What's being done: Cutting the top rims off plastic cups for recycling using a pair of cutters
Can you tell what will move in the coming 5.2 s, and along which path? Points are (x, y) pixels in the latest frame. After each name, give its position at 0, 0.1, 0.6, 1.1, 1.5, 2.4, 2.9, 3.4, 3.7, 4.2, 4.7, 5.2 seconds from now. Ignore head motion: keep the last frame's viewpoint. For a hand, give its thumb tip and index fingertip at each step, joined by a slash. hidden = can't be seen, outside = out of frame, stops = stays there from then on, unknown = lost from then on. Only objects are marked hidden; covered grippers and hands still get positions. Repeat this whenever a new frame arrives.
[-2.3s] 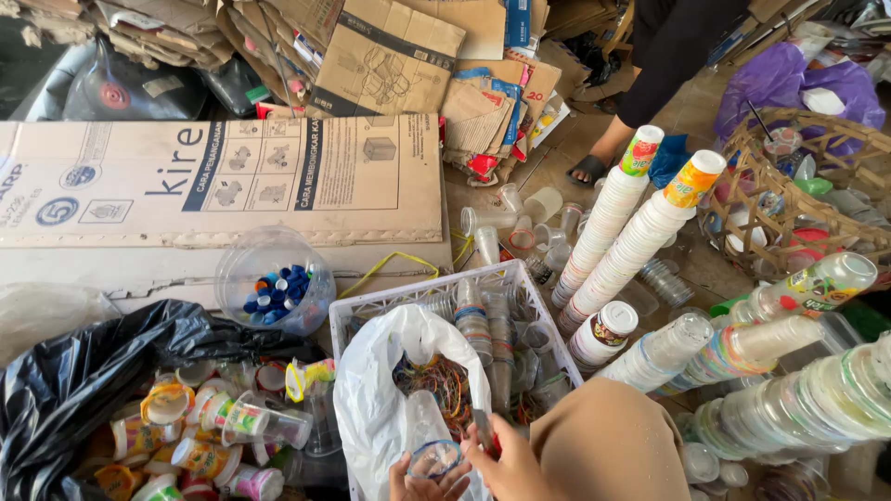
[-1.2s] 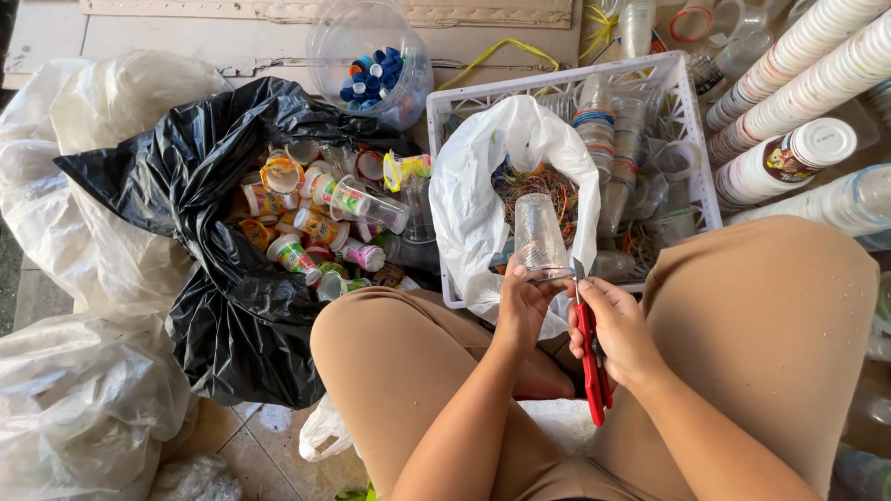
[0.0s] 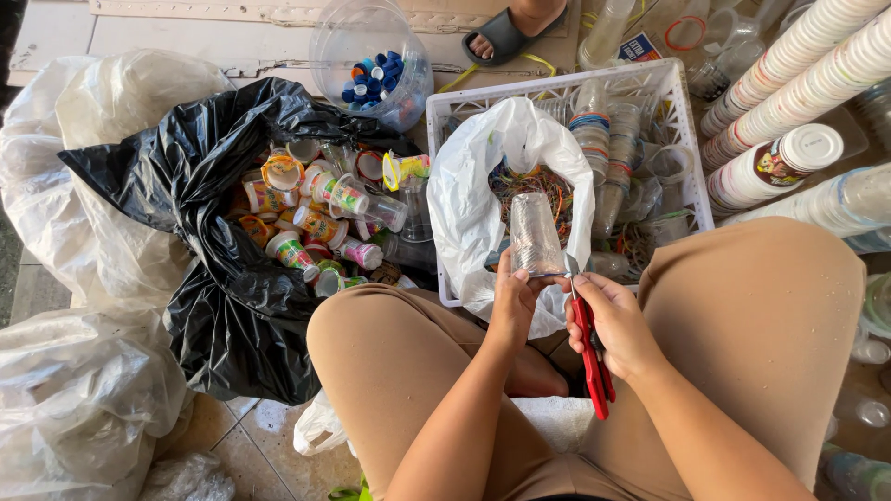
clear plastic cup with blue rim: (536, 237) (535, 235) (534, 232) (540, 234) (534, 232) (533, 234) (527, 228) (533, 231) (536, 230) (528, 230) (529, 233) (517, 227)
red utility cutter: (590, 345) (589, 347) (589, 347) (592, 344) (590, 348) (591, 338) (591, 339) (593, 333) (594, 331) (589, 337) (586, 336) (589, 325)
left hand: (521, 270)/(523, 237) (521, 270)/(524, 236) (521, 267)/(519, 234) (529, 265)/(527, 234) (529, 263)/(526, 236) (547, 269)/(522, 239) (540, 260)/(508, 237) (550, 264)/(514, 239) (554, 265)/(512, 240) (553, 261)/(505, 238) (557, 263)/(507, 241) (542, 252)/(495, 240)
right hand: (578, 279)/(566, 288) (578, 279)/(564, 288) (579, 279)/(567, 290) (583, 274)/(570, 283) (577, 280)/(566, 291) (579, 273)/(570, 285) (577, 275)/(567, 288) (578, 271)/(570, 284) (580, 268)/(570, 281) (575, 272)/(566, 285) (576, 266)/(564, 288) (577, 261)/(570, 285)

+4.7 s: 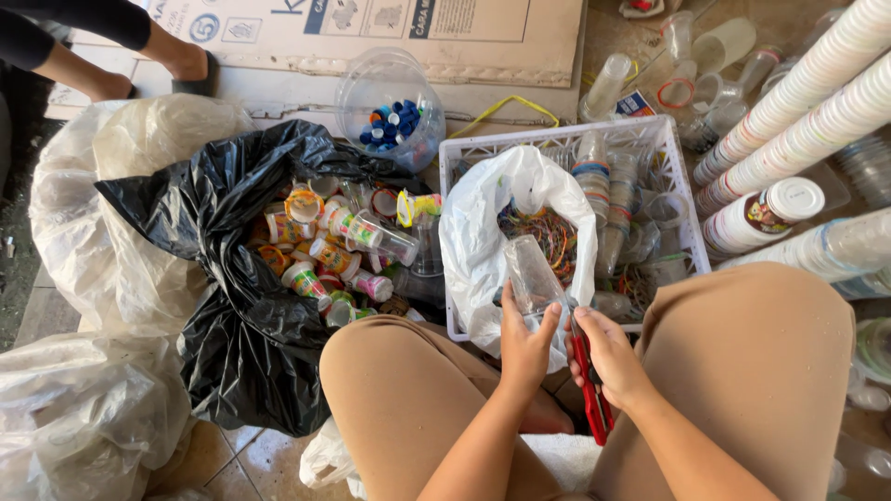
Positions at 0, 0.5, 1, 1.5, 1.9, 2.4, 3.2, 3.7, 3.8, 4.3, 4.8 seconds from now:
clear plastic cup with blue rim: (533, 276) (521, 269) (550, 287) (542, 275) (555, 265) (587, 260) (566, 268) (562, 272) (563, 274) (556, 277) (556, 282)
red utility cutter: (588, 379) (591, 368) (615, 332) (616, 321) (645, 304) (628, 288) (606, 278) (603, 283) (604, 283) (598, 288) (597, 292)
small white plastic bag with orange print: (329, 456) (329, 456) (329, 456) (329, 456) (329, 456) (368, 443) (340, 465) (264, 478) (223, 496) outside (173, 470)
left hand: (559, 306)/(511, 283) (545, 295)/(500, 280) (506, 283)/(504, 284) (548, 288)/(519, 280) (586, 377)/(518, 298) (338, 479)/(344, 479) outside outside outside outside outside
right hand: (578, 309)/(566, 330) (579, 304)/(572, 327) (571, 270)/(574, 288) (578, 259)/(588, 278) (595, 273)/(594, 259) (600, 227)/(607, 230) (577, 237)/(583, 233) (577, 242)/(588, 240) (579, 245)/(589, 244) (574, 249)/(581, 245) (573, 253)/(580, 250)

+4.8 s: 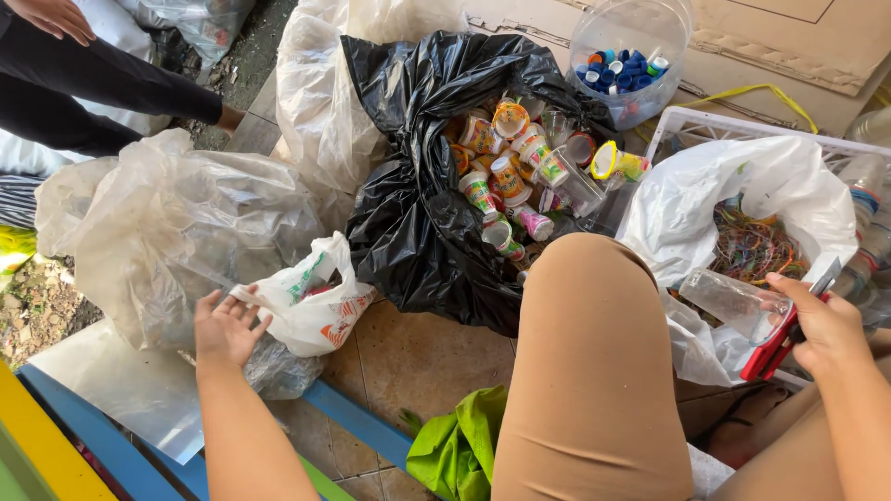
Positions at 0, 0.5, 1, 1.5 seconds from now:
small white plastic bag with orange print: (315, 299) (304, 289) (201, 223) (221, 230)
left hand: (214, 294)/(243, 284) (193, 277)/(209, 272) outside outside
right hand: (779, 281)/(786, 282) (778, 288)/(783, 287) (780, 297)/(793, 305) (787, 292)/(799, 299)

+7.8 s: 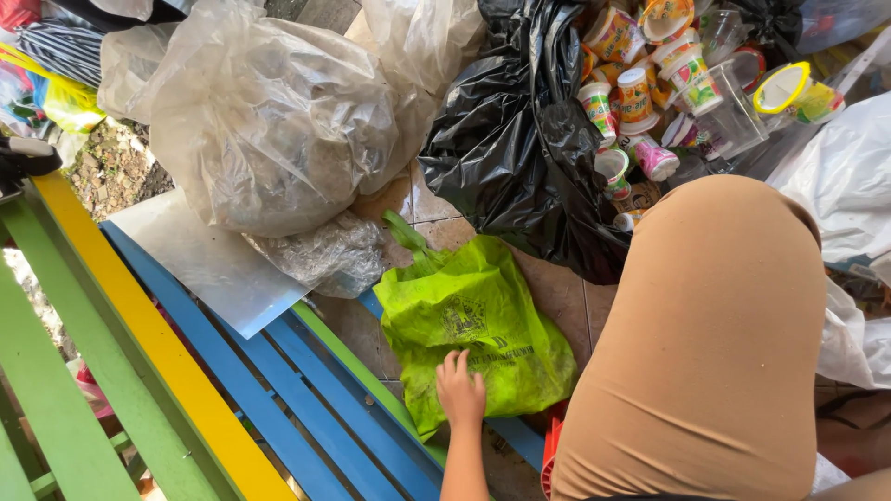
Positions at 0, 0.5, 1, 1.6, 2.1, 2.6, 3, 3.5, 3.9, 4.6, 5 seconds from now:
lime green tote bag: (473, 331) (474, 329) (470, 326) (468, 324) (410, 307) (467, 314) (528, 335) stops
left hand: (470, 375)/(466, 350) (481, 362)/(473, 350) (462, 369)/(464, 331) (437, 408)/(446, 415) (473, 313)/(479, 300) (600, 320)/(584, 279) outside outside outside outside outside

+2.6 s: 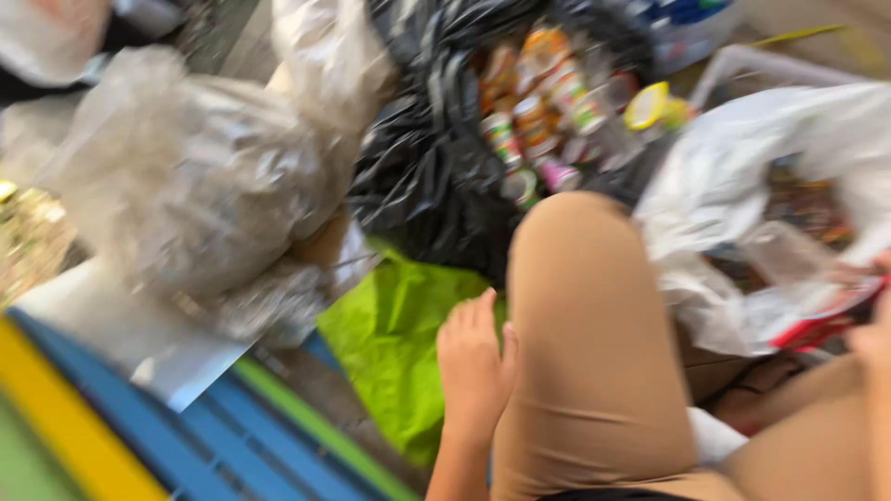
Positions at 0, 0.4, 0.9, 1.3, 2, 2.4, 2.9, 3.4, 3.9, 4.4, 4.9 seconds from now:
clear plastic cup with blue rim: (800, 264) (878, 348) (801, 317) (798, 309) (793, 315) (789, 316) (792, 321) (812, 315) (771, 308) (783, 302) (774, 303)
red utility cutter: (831, 320) outside (857, 441) (824, 438) (836, 435) (835, 436) (827, 436) (834, 434) (846, 437) (844, 424) (819, 430)
lime green tote bag: (401, 348) (494, 357) stops
left hand: (517, 333)/(498, 297) outside/(864, 306) (790, 283)/(805, 293) (782, 290)/(807, 281) (768, 295)/(806, 284) (763, 297)/(799, 284) (759, 297)/(792, 287) (802, 292)/(832, 299) (768, 287)/(768, 297) (768, 275)/(789, 290) (763, 277)/(778, 290)
right hand: (875, 266)/(866, 263) outside (888, 384)/(873, 384) (833, 384)/(811, 377) (827, 391)/(820, 375) (828, 393)/(819, 377) (828, 391)/(807, 382) (829, 393)/(815, 384) (886, 387)/(858, 365) (854, 394)/(848, 372) (816, 398)/(809, 376)

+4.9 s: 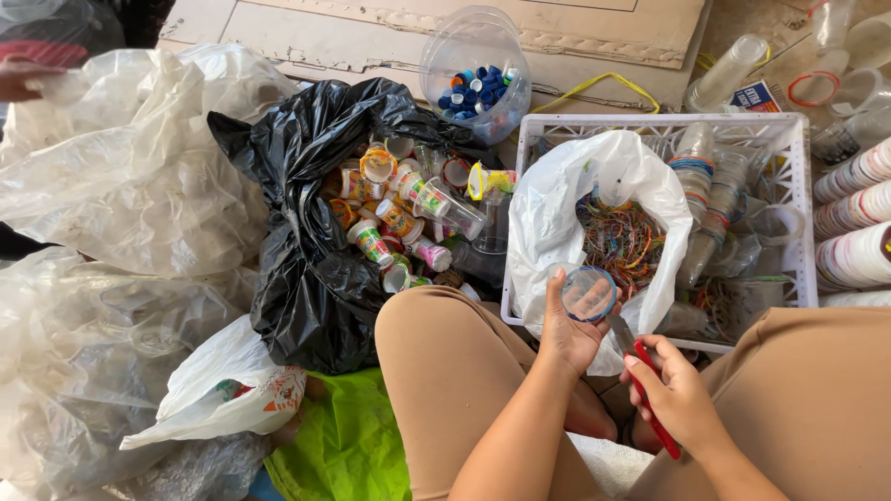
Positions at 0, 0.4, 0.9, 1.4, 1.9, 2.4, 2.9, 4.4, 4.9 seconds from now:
clear plastic cup with blue rim: (582, 291) (588, 292) (592, 294) (595, 295) (600, 295) (604, 296) (592, 294) stops
red utility cutter: (646, 390) (647, 382) (643, 383) (647, 377) (640, 372) (640, 362) (633, 358) (637, 362) (627, 355)
left hand: (558, 275)/(589, 276) (562, 276)/(584, 278) (567, 277)/(603, 281) (571, 277)/(592, 278) (574, 278)/(590, 277) (580, 279)/(608, 281) (573, 284)/(581, 280) (570, 285)/(585, 282) (572, 290)/(576, 287)
right hand: (633, 363)/(631, 344) (629, 365)/(627, 348) (643, 353)/(628, 344) (642, 351)/(628, 344) (640, 350)/(625, 342) (643, 343)/(625, 344) (634, 357)/(623, 359) (632, 353)/(621, 357) (628, 358)/(623, 369)

